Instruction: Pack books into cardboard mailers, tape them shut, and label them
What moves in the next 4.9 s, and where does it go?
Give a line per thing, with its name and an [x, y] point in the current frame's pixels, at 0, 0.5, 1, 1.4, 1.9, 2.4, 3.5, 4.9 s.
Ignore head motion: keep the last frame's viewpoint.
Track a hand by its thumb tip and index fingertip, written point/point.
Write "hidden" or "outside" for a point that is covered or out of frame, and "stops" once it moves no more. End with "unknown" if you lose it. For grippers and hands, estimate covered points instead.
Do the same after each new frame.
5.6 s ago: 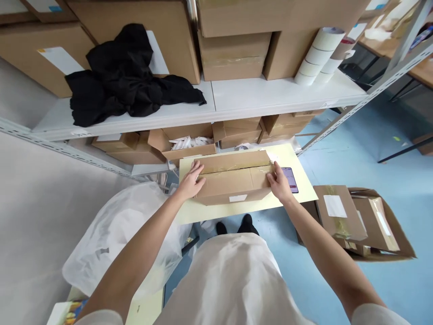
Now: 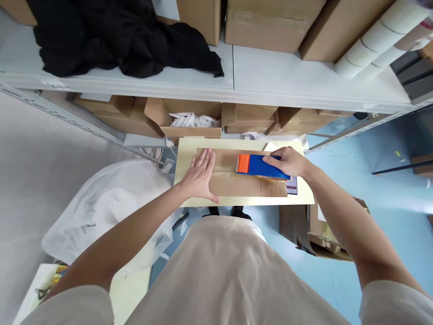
brown cardboard mailer box with white label: [240, 174] [240, 174] [241, 172] [246, 169] [242, 171] [236, 170] [219, 160] [222, 168]
blue and orange tape dispenser: [262, 167] [313, 168] [310, 169] [314, 169] [318, 175] [316, 173] [281, 180] [281, 180]
left hand: [219, 202]/[215, 153] [217, 200]/[213, 155] [273, 202]/[264, 160] [285, 200]/[278, 159] [281, 199]/[284, 170] [285, 198]/[277, 185] [268, 165]/[277, 157] [194, 160]/[190, 157]
right hand: [262, 158]/[273, 169] [306, 162]/[315, 171] [302, 164]/[311, 171] [304, 165]/[309, 173] [307, 171]/[313, 177] [276, 172]/[278, 172] [269, 189]/[270, 182] [264, 169]/[262, 171]

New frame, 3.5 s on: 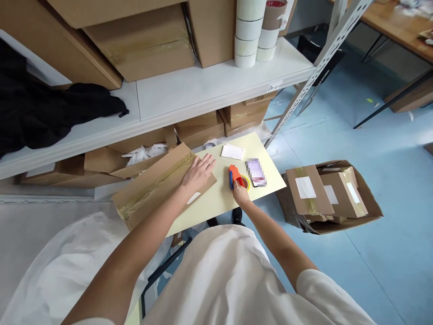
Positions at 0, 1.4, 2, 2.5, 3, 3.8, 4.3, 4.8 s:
brown cardboard mailer box with white label: [162, 187] [186, 187] [192, 191] [181, 189] [178, 197] stops
blue and orange tape dispenser: [237, 179] [232, 181] [224, 180] [236, 179] [241, 179] [239, 179] [241, 178] [238, 167]
left hand: [209, 173]/[217, 161] [143, 194]/[141, 193] [148, 193]/[139, 183] [214, 191]/[219, 180] [234, 163]/[233, 164] [237, 162]/[233, 168] [237, 159]/[234, 166] [231, 158]/[228, 161]
right hand: [234, 191]/[234, 183] [212, 177]/[215, 178] [220, 177]/[222, 178] [226, 188]/[233, 187] [248, 183]/[247, 188] [248, 178]/[245, 185] [250, 178]/[248, 186] [245, 169]/[247, 180]

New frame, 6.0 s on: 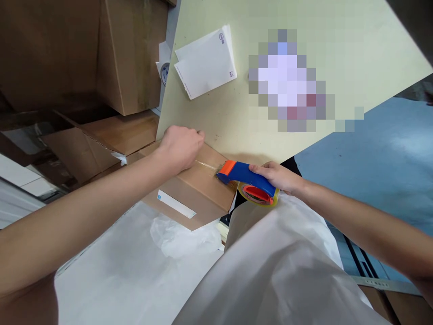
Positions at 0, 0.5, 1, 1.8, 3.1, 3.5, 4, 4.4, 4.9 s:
brown cardboard mailer box with white label: [189, 185] [186, 179] [189, 186] [180, 194] [165, 184] [171, 185] [179, 194] [177, 193] [174, 192]
blue and orange tape dispenser: [250, 181] [249, 181] [265, 197] [213, 158] [246, 179] [253, 193] [183, 145] [216, 154] [247, 201]
left hand: [208, 156]/[202, 142] [199, 200]/[207, 163] [188, 191]/[193, 160] [188, 186]/[164, 151] [169, 174]/[152, 149] [161, 172]/[145, 149] [185, 189]/[148, 167] [185, 186]/[147, 162] [207, 204]/[182, 173]
right hand: [248, 165]/[259, 184] [248, 164]/[246, 174] [263, 180]/[262, 189] [205, 148]/[206, 145] [252, 182]/[236, 166] [258, 198]/[247, 179] [174, 141]/[175, 137] [220, 153]/[211, 145] [248, 201]/[230, 184]

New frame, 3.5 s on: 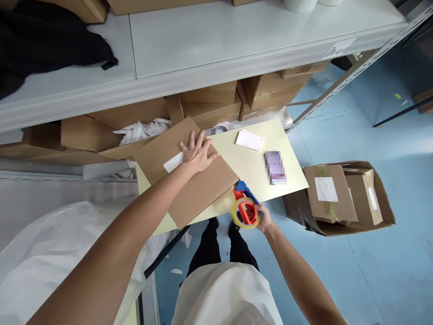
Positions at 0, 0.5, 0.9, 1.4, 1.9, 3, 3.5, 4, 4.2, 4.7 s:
brown cardboard mailer box with white label: [186, 172] [185, 183] [181, 181] [179, 180] [179, 184] [188, 181] [190, 184] [189, 183] [189, 183] [184, 179]
blue and orange tape dispenser: [246, 207] [235, 153] [242, 168] [249, 203] [251, 169] [237, 163] [252, 164] [257, 186] [259, 195] [259, 194]
left hand: [217, 153]/[212, 140] [216, 173]/[210, 147] [216, 172]/[210, 145] [217, 195]/[221, 164] [230, 171]/[216, 149] [215, 167]/[215, 141] [205, 150]/[192, 135] [221, 164]/[213, 155] [222, 164]/[213, 155] [221, 163]/[208, 139]
right hand: [252, 208]/[245, 196] [239, 147]/[233, 147] [248, 167]/[241, 164] [253, 199]/[241, 188] [256, 167]/[251, 165] [243, 162]/[241, 162] [256, 161]/[250, 160] unknown

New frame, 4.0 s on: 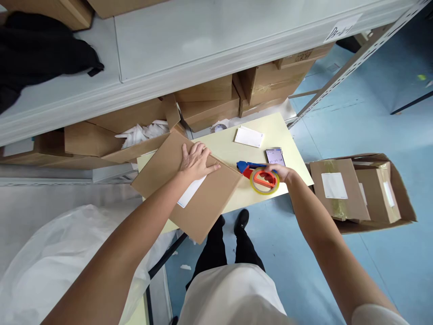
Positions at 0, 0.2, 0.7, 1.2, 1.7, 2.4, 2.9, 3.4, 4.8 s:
brown cardboard mailer box with white label: [187, 184] [187, 185] [181, 181] [180, 183] [177, 187] [172, 188] [178, 189] [189, 185] [197, 181]
blue and orange tape dispenser: [257, 185] [259, 194] [259, 194] [259, 194] [259, 186] [258, 169] [218, 3] [205, 2] [210, 6]
left hand: [218, 164]/[211, 155] [219, 164]/[211, 155] [219, 163]/[204, 139] [222, 169]/[211, 140] [222, 167]/[213, 144] [195, 177]/[188, 155] [164, 180]/[146, 169] [168, 183]/[151, 171] [140, 186]/[151, 192]

